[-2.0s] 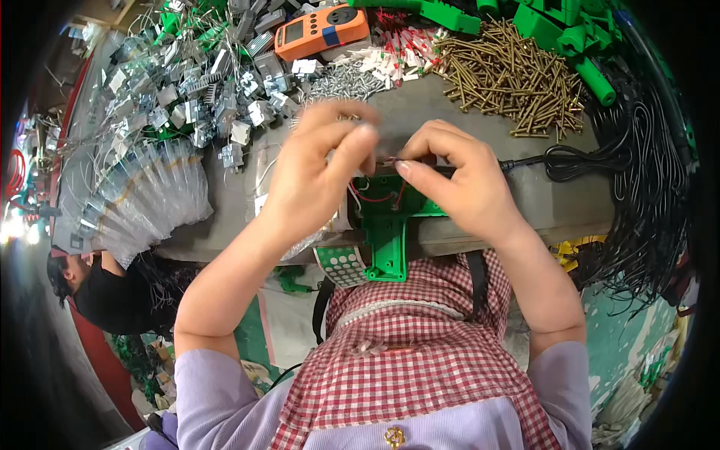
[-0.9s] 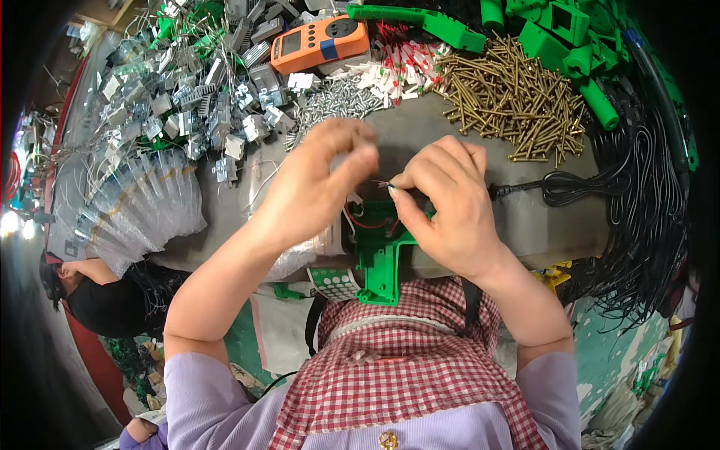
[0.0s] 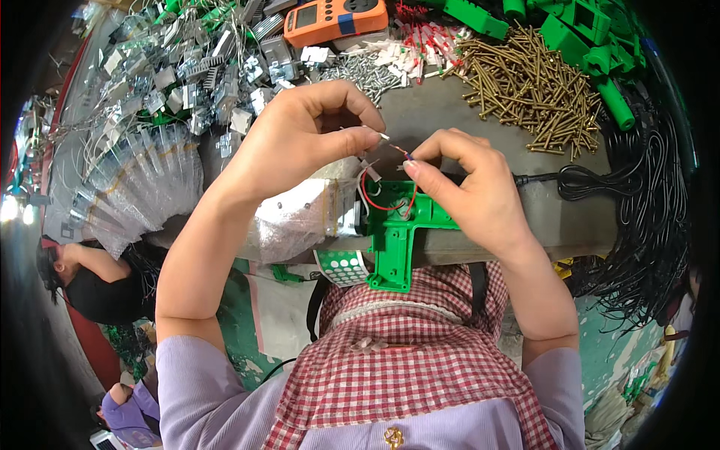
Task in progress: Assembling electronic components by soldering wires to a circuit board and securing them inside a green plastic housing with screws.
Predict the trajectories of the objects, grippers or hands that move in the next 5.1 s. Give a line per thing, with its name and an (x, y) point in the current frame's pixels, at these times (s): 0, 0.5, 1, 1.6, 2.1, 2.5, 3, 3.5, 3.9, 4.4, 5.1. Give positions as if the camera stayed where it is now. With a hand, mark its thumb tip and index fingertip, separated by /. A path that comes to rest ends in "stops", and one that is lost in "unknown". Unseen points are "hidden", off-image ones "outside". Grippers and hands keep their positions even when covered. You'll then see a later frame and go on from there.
green plastic housing half: (396, 218) (396, 218) (396, 218) (396, 218) (396, 218) (396, 218) (396, 218) (396, 218) (396, 218) (408, 220) (402, 197)
metal heating blade in bubble wrap: (306, 211) (306, 211) (306, 211) (306, 211) (306, 211) (306, 211) (306, 211) (306, 211) (323, 207) (348, 214) (349, 196)
small white insulating sleeve: (381, 135) (379, 140) (415, 175) (408, 164) (387, 165) stops
finned aluminium heat sink: hidden hidden hidden hidden hidden (220, 78) (265, 112) (331, 142) (405, 271) (406, 272) (420, 246)
finned aluminium heat sink: hidden hidden hidden hidden hidden (244, 65) (352, 96) (402, 59) (441, 35) stops
left hand: (372, 139)/(371, 128) (376, 148)/(376, 130) (403, 179)/(420, 162) (336, 107)/(332, 98) (282, 104)/(288, 82) (195, 90)/(191, 81) (198, 101)/(215, 109) (289, 96)/(291, 129) (346, 226)/(331, 161) (356, 239)/(351, 177) (356, 215)/(353, 156)
right hand: (408, 169)/(420, 170) (406, 168)/(415, 168) (418, 188)/(430, 175) (428, 175)/(435, 159) (437, 115)/(431, 99) (410, 100)/(403, 94) (264, 74)/(281, 98) (344, 143)/(332, 67) (398, 300)/(395, 239) (399, 288)/(400, 249) (412, 267)/(408, 222)

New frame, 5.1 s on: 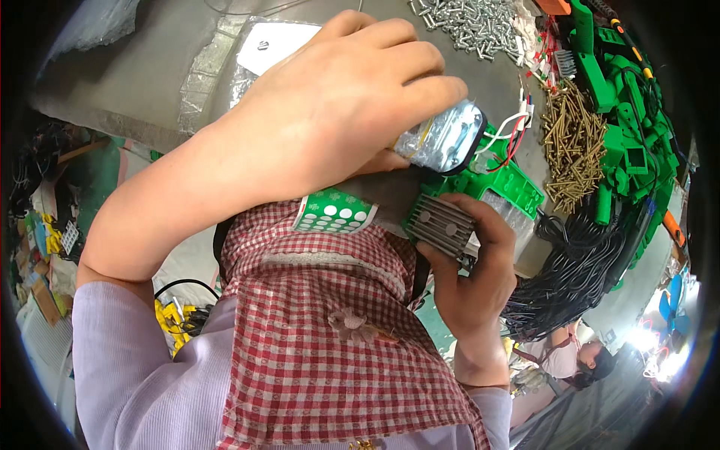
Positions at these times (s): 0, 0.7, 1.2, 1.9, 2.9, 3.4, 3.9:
green plastic housing half: (481, 180) (475, 181) (497, 177) (517, 177) (517, 177) (489, 172) (485, 159)
metal heating blade in bubble wrap: (411, 129) (424, 136) (404, 118) (338, 88) stops
metal thermostat with thin probe wire: hidden hidden hidden hidden outside hidden (566, 275)
left hand: (382, 149)/(464, 94) (387, 129)/(443, 83) (384, 147)/(454, 83) outside unknown
right hand: (418, 242)/(456, 200) (424, 245)/(449, 197) (326, 290)/(343, 262) (418, 251)/(433, 243) (411, 36)/(389, 24) (563, 249)/(562, 207) (500, 268)/(527, 236)

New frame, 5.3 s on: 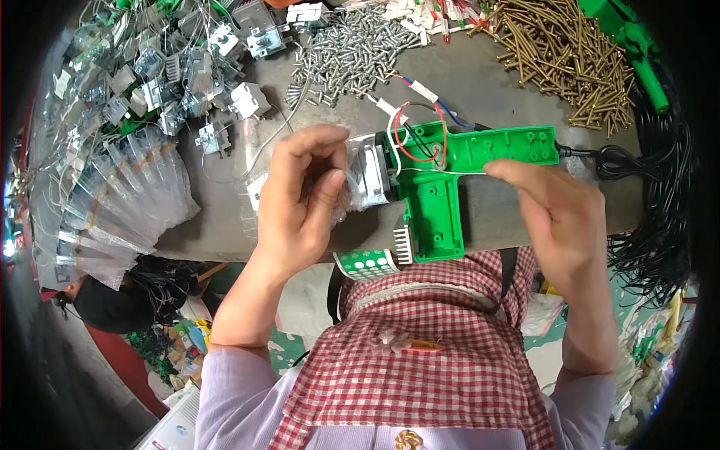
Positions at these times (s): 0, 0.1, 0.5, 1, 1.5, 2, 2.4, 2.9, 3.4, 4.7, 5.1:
green plastic housing half: (441, 169) (441, 169) (441, 169) (441, 169) (441, 169) (446, 158) (458, 165) (470, 177) (458, 165) (435, 177) (435, 177)
metal heating blade in bubble wrap: (343, 178) (343, 178) (343, 178) (290, 184) (290, 183) (332, 188) stops
metal thermostat with thin probe wire: hidden hidden hidden hidden hidden (509, 241) (445, 231) (447, 225) (425, 236) (427, 222) (427, 222)
thin solder wire: (281, 126) (281, 126) (281, 126) (281, 126) (281, 126) (281, 126) (281, 126) (281, 126) hidden hidden (351, 81)
left hand: (338, 173)/(338, 130) (333, 178)/(332, 144) (352, 192)/(343, 152) (387, 205)/(379, 145) (389, 211)/(381, 148) (432, 256)/(438, 193) (430, 270)/(430, 169) (419, 261)/(444, 170) (418, 264)/(438, 182) (293, 75)/(289, 52) (318, 78)/(314, 60)
right hand: (529, 193)/(499, 163) (525, 190)/(496, 161) (486, 198)/(460, 170) (435, 196)/(424, 169) (439, 213)/(426, 176) (509, 258)/(515, 212) (449, 248)/(450, 208) (463, 227)/(465, 189) (449, 226)/(451, 185) (384, 50)/(393, 42) outside

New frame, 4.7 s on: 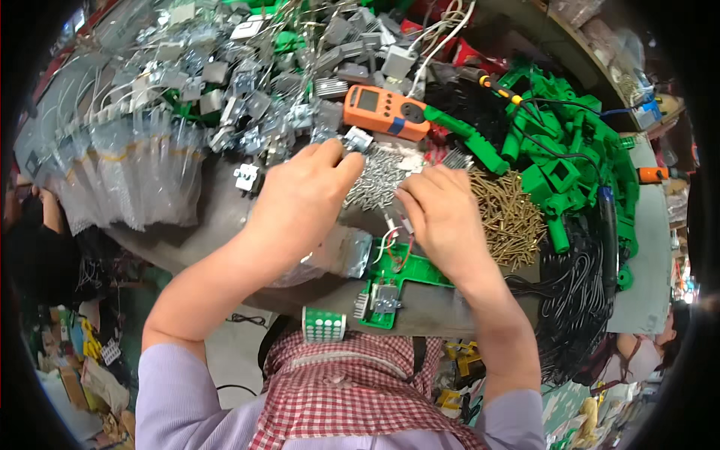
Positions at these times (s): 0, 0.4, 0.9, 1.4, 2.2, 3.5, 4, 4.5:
black and yellow soldering iron: (499, 90) (499, 90) (514, 133) (463, 156) (466, 153) (460, 153) (444, 147) (447, 147)
left hand: (345, 181)/(356, 170) (358, 192)/(366, 183) (366, 199)/(373, 188) (371, 199)/(377, 189) (364, 198)/(379, 195) (350, 202)/(364, 196) (353, 208)/(361, 201) (358, 206)/(365, 199)
right hand: (401, 195)/(407, 194) (483, 92)/(476, 97) (542, 116)/(527, 124) (482, 124)/(476, 139) (484, 124)/(478, 137) (477, 122)/(471, 132) (458, 114)/(455, 134) (461, 117)/(456, 133)

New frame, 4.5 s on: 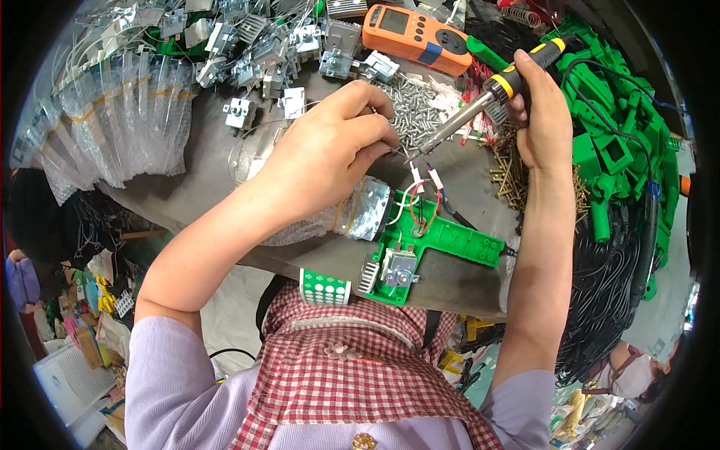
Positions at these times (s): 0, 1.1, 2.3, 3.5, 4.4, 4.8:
metal thermostat with thin probe wire: (399, 268) (400, 287) (413, 253) stops
black and yellow soldering iron: (499, 88) (548, 220) (531, 197) (511, 191) stops
thin solder wire: (401, 153) hidden (399, 217) hidden hidden (211, 141)
white wire with sleeve: (416, 178) (416, 178) (416, 178) (416, 178) (409, 190) (407, 211)
left hand: (379, 148)/(388, 140) (383, 295)/(383, 286) (375, 218)/(382, 208) (373, 207)/(367, 200) (387, 177)/(400, 179) (398, 204)/(407, 196)
right hand: (518, 55)/(510, 73) (583, 207)/(564, 199) (563, 181)/(547, 178) (547, 174)/(531, 183) (540, 178)/(522, 180) (548, 179)/(530, 186)

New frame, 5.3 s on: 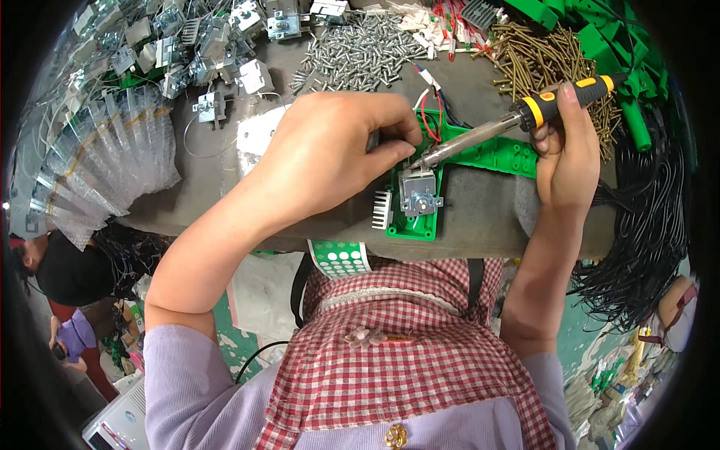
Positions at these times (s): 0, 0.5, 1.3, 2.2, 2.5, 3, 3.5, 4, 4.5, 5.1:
black and yellow soldering iron: (529, 112) (554, 125) (552, 123) (560, 137) (549, 118) (556, 126) (558, 127) (543, 120) (547, 132) (559, 127)
white wire with sleeve: (407, 155) (418, 159) hidden hidden hidden hidden hidden (406, 118) (408, 126) (411, 134)
left hand: (394, 147)/(400, 132) (397, 151)/(400, 137) (408, 155)/(417, 138) (427, 157)/(434, 140) (395, 143)/(400, 126) (400, 152)/(404, 139) (400, 153)/(404, 138) (390, 155)/(398, 144) (398, 119)/(388, 99) (322, 153)/(330, 134)
right hand: (569, 86)/(550, 98) (593, 105)/(570, 102) (584, 110)/(570, 106) (593, 128)/(576, 122) (586, 104)/(566, 100) (593, 112)/(565, 101) (596, 111)/(570, 109) (577, 102)/(558, 101) (588, 114)/(564, 107) (596, 113)/(569, 102)

